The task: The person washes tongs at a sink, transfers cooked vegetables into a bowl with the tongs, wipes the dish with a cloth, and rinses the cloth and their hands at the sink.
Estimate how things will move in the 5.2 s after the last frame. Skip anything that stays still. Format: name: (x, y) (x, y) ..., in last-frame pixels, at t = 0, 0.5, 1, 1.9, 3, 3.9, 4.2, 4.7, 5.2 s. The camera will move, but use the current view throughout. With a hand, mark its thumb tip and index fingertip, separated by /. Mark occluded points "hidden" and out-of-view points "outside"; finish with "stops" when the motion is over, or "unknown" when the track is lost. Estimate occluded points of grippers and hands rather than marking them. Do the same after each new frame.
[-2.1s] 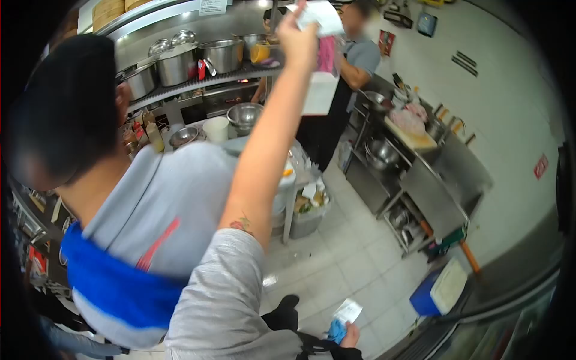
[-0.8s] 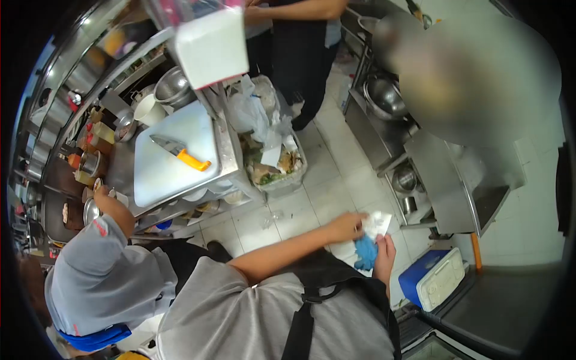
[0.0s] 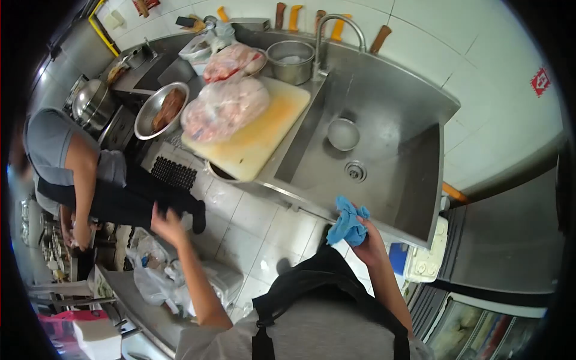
blue cloth: (347, 223) (375, 125) (349, 86) (345, 88) (345, 87) (347, 87) (351, 89) (359, 85) (347, 86)
metal faucet handle: (321, 74) (327, 64) (321, 71) stops
left hand: (171, 208)/(158, 200) (335, 74)/(336, 65) (330, 79)/(324, 72) (347, 84)/(345, 86) (374, 81)/(367, 82) (375, 79)/(367, 82) (355, 70)/(353, 77) (368, 76)/(363, 79) (343, 71)/(343, 79)
right hand: (363, 214)/(350, 207) (383, 118)/(378, 116) (352, 80)/(354, 78) (353, 68)/(355, 68) (362, 84)/(356, 83) (366, 82)/(360, 83) (359, 77)/(352, 80) (363, 80)/(357, 82) (351, 69)/(348, 73)

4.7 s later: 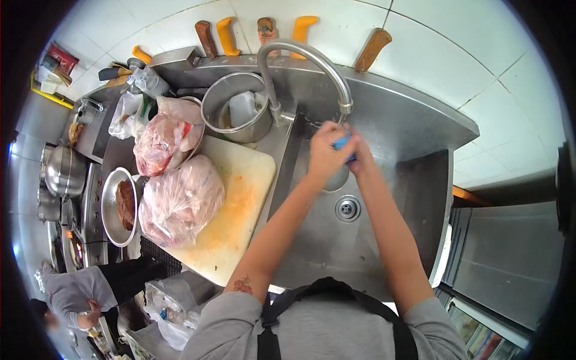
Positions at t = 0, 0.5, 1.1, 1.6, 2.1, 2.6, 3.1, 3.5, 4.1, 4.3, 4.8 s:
blue cloth: (343, 146) (325, 148) (339, 158) (321, 146) (358, 154) (333, 151) (335, 154) (335, 165) (323, 154) (330, 132) (348, 142)
left hand: (357, 140)/(348, 143) (317, 120)/(319, 130) (380, 141)/(364, 146) (315, 139)/(321, 120) (382, 160)/(370, 159) (323, 130)/(316, 131) (320, 131)/(340, 135) (334, 131)/(344, 134) (324, 115)/(321, 130) (328, 136)/(322, 131) (351, 158)/(350, 137)
right hand: (349, 131)/(339, 131) (328, 122)/(324, 127) (339, 136)/(332, 135) (320, 117)/(327, 116) (354, 146)/(349, 146) (335, 126)/(339, 121) (325, 139)/(322, 132) (341, 130)/(340, 116) (325, 140)/(337, 142) (324, 128)/(334, 132) (348, 136)/(341, 134)

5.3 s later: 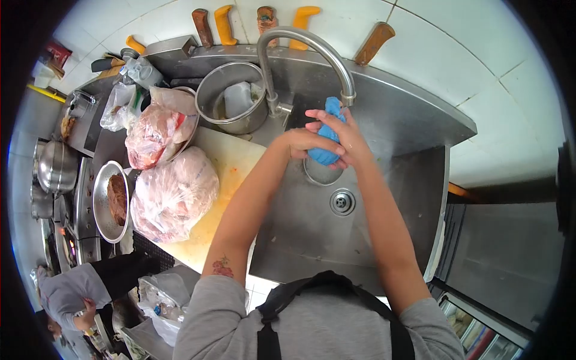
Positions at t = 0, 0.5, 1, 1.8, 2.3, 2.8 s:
blue cloth: (328, 135) (334, 129) (335, 164) (323, 154) (328, 167) hidden
left hand: (342, 152)/(349, 145) (345, 160)/(338, 154) (340, 142)/(339, 131) (287, 118)/(294, 121) (321, 155)/(341, 165) (355, 208)/(342, 229)
right hand: (325, 111)/(325, 109) (339, 103)/(335, 122) (341, 138)/(344, 135) (327, 113)/(328, 130) (315, 161)/(316, 158) (375, 176)/(367, 171)

